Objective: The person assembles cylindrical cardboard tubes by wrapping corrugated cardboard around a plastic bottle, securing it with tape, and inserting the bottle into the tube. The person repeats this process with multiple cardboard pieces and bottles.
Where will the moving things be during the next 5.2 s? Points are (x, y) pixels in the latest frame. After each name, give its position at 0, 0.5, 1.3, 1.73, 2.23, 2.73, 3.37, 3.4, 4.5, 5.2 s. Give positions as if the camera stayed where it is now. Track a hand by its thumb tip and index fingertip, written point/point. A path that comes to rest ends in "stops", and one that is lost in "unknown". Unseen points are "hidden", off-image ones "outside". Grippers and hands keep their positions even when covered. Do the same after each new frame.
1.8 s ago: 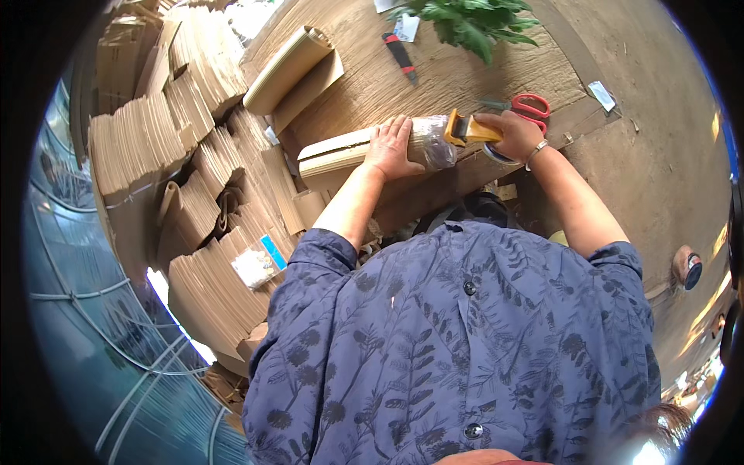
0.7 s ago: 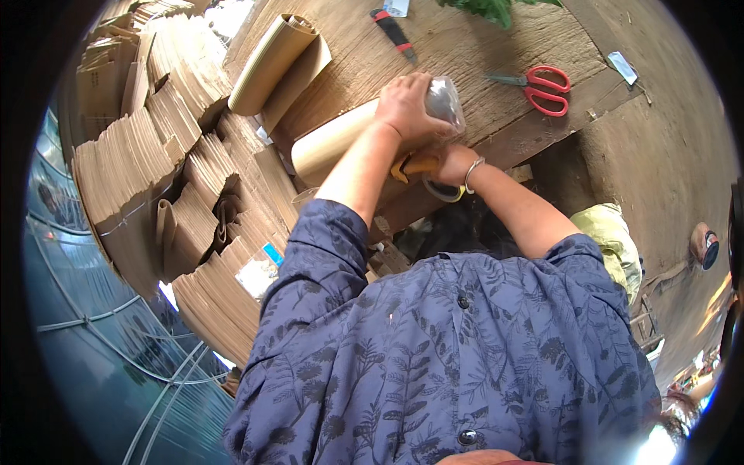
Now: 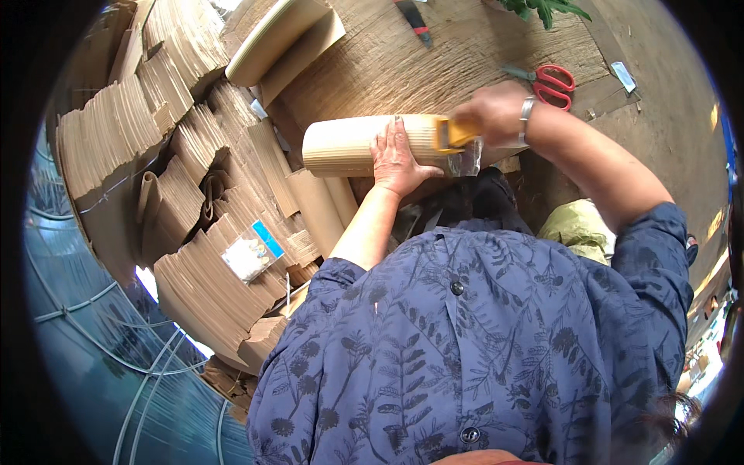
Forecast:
corrugated cardboard tube wrapped around a plant: (386, 146) (387, 129) (394, 122) (384, 112) (388, 97) (399, 100) (507, 151) (507, 151) (399, 146) (374, 170)
yellow tape dispenser: (462, 131) (511, 102) (462, 195) (461, 209) (533, 205) (558, 214) (565, 190) (565, 188) (589, 80) (610, 104)
left hand: (439, 173)/(396, 119) (445, 152)/(436, 90) (459, 123)/(443, 72) (444, 105)/(431, 54) (329, 121)/(314, 122) (399, 144)/(391, 141) (471, 82)/(488, 53) (482, 70)/(503, 42) (367, 197)/(309, 166) (321, 175)/(283, 151)
right hand: (484, 131)/(463, 123) (509, 107)/(495, 84) (459, 200)/(453, 173) (464, 219)/(460, 193) (532, 219)/(547, 190) (554, 228)/(574, 200) (559, 191)/(576, 164) (559, 190)/(576, 162) (585, 60)/(599, 59) (389, 115)/(368, 75)

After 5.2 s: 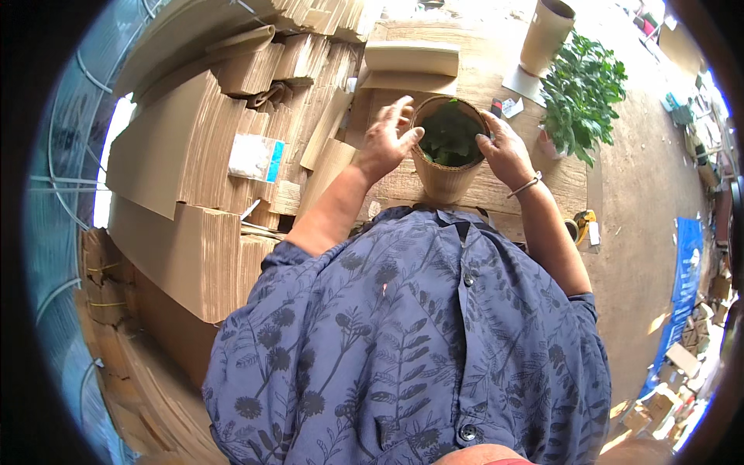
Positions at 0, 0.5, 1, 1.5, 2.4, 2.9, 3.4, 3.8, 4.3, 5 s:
left hand: (422, 128)/(411, 102) (438, 133)/(435, 100) (444, 116)/(455, 99) (449, 132)/(464, 120) (445, 119)/(454, 121) (443, 124)/(446, 124) (435, 122)/(441, 120) (445, 144)/(445, 126) (429, 93)/(426, 88) (448, 98)/(453, 90)
right hand: (475, 136)/(480, 113) (472, 110)/(470, 103) (472, 112)/(473, 108) (476, 128)/(477, 125) (471, 128)/(467, 122) (461, 123)/(461, 123) (465, 125)/(467, 131) (465, 127)/(469, 132) (454, 105)/(463, 109) (504, 181)/(514, 169)

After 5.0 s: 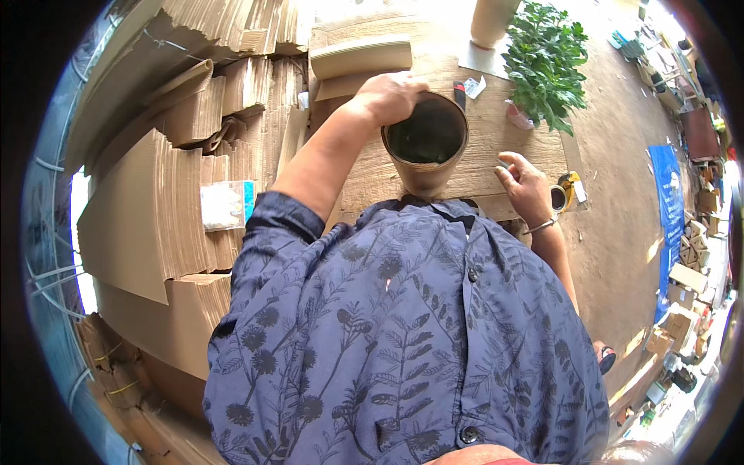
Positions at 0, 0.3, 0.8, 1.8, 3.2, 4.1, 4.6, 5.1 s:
corrugated cardboard tube wrapped around a plant: (424, 144) (425, 140) (425, 142) (423, 172) (479, 188) (483, 237) (483, 237) (469, 230)
yellow tape dispenser: (561, 193) (561, 193) (561, 193) (558, 195) (564, 177) (553, 215) (546, 229) (542, 223)
left hand: (421, 98)/(423, 88) (391, 115)/(396, 101) (433, 142)/(435, 128) (415, 138)/(423, 124) (469, 164)/(477, 145) (528, 187)/(526, 190) (452, 160)/(453, 150) (438, 264)/(430, 268)
right hand: (495, 172)/(502, 157) (487, 166)/(487, 151) (487, 167)/(484, 156) (552, 206)/(552, 205) (540, 193)/(529, 167) (545, 248)/(555, 209) (558, 258)/(550, 219) (545, 255)/(536, 218)

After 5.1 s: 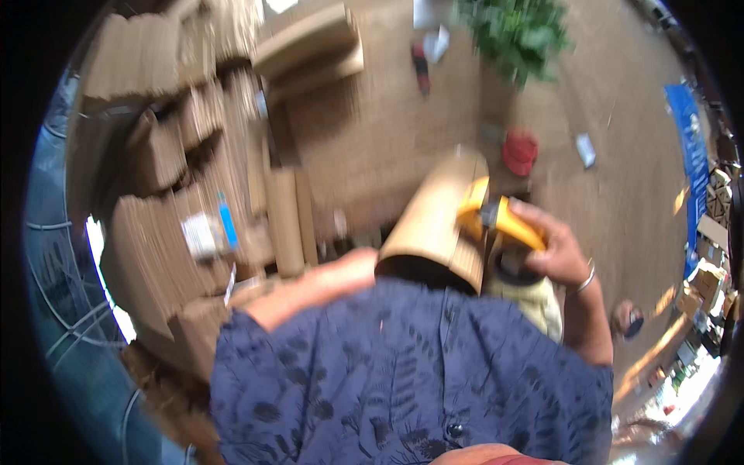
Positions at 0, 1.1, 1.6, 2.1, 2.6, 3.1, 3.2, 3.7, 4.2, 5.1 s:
corrugated cardboard tube wrapped around a plant: (435, 226) (394, 206) (384, 210) (371, 224) (367, 215) (333, 173) (325, 148) (317, 129) stops
yellow tape dispenser: (503, 234) (473, 215) (452, 246) (422, 217) (453, 226) (411, 126) (407, 128) (514, 156) (538, 150) (538, 150)
white paper label: (436, 44) (436, 44) (436, 44) (436, 44) (436, 44) (436, 44) (436, 44) (436, 44) (436, 44) (377, 40)
left hand: (402, 269)/(400, 269) (356, 227)/(353, 205) (352, 242)/(343, 217) (338, 250)/(336, 218) (339, 253)/(328, 228) (302, 185)/(305, 182) (291, 157)/(294, 165) (260, 123)/(266, 125) (250, 144)/(259, 152) (268, 142)/(255, 133)
right hand: (527, 256)/(512, 207) (484, 215)/(461, 176) (480, 249)/(453, 217) (452, 205)/(410, 184) (472, 211)/(434, 205) (420, 136)/(422, 96) (417, 139)/(421, 113) (514, 155)/(516, 157) (481, 130)/(477, 113) (382, 84)/(393, 49)

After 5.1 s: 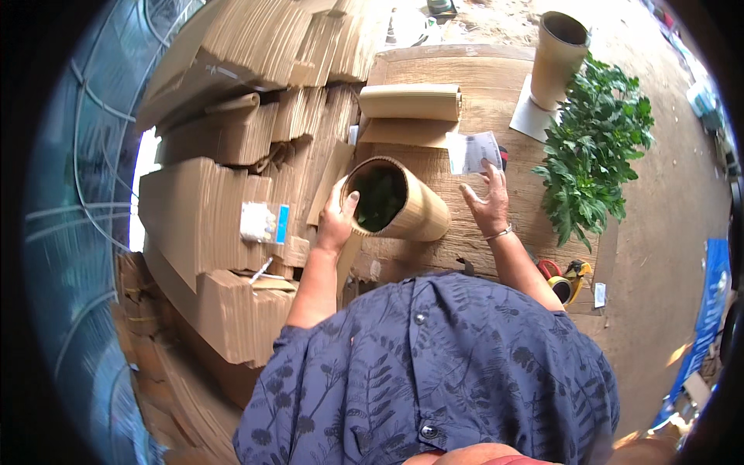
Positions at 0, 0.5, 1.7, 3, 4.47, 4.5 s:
corrugated cardboard tube wrapped around a plant: (395, 201) (374, 203) (404, 201) (406, 204) (597, 280) (609, 287)
white paper label: (474, 152) (446, 196) (404, 162) (389, 169) (700, 275) (708, 279)
left hand: (355, 193)/(347, 176) (366, 189)/(345, 155) (394, 180)/(406, 163) (395, 188)/(408, 171) (367, 209)/(370, 195) (373, 212)/(376, 198)
right hand: (462, 186)/(484, 161) (462, 214)/(469, 207) (430, 161)/(432, 149) (416, 167)/(428, 167) (594, 318)/(614, 322) (616, 321)/(634, 326)

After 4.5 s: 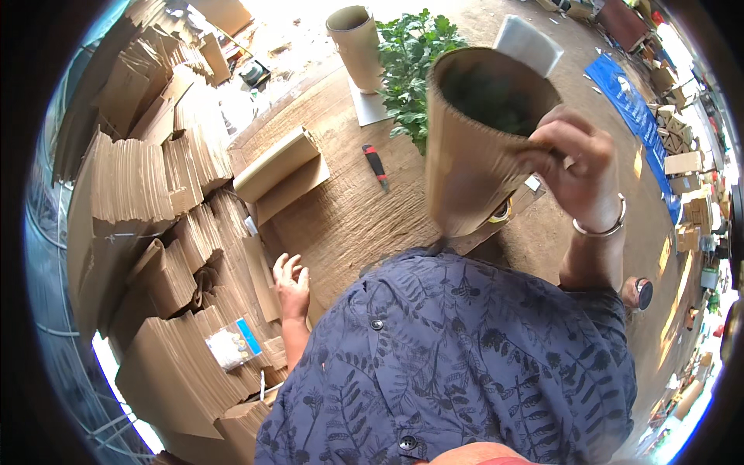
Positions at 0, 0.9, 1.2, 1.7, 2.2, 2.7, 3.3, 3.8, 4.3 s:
corrugated cardboard tube wrapped around a plant: (486, 139) (508, 97) stops
white paper label: (528, 46) (545, 59) (538, 55) stops
curled corrugated cardboard sheet: (281, 173) (281, 173) (281, 173) (281, 173) (312, 207) (318, 215) (321, 221) (340, 221) (348, 224)
leafy plant in a plastic-wrapped pot: (409, 105) (409, 105) (409, 105) (409, 105) (446, 134) (410, 156) (417, 125) (328, 216) (343, 226)
left hand: (305, 270)/(299, 257) (376, 292)/(370, 278) (368, 275)/(366, 261) (305, 189)/(303, 189) (327, 243)/(327, 238) (334, 250)/(331, 247) (344, 243)/(342, 241) (364, 249)/(359, 244) (396, 256)/(388, 251)
right hand: (519, 154)/(534, 141) (529, 99)/(528, 93) (532, 97)/(533, 80) (461, 226)/(461, 222) (462, 161)/(462, 161) (447, 142)/(451, 131) (451, 149)/(448, 156) (376, 193)/(381, 192) (384, 200)/(390, 169)

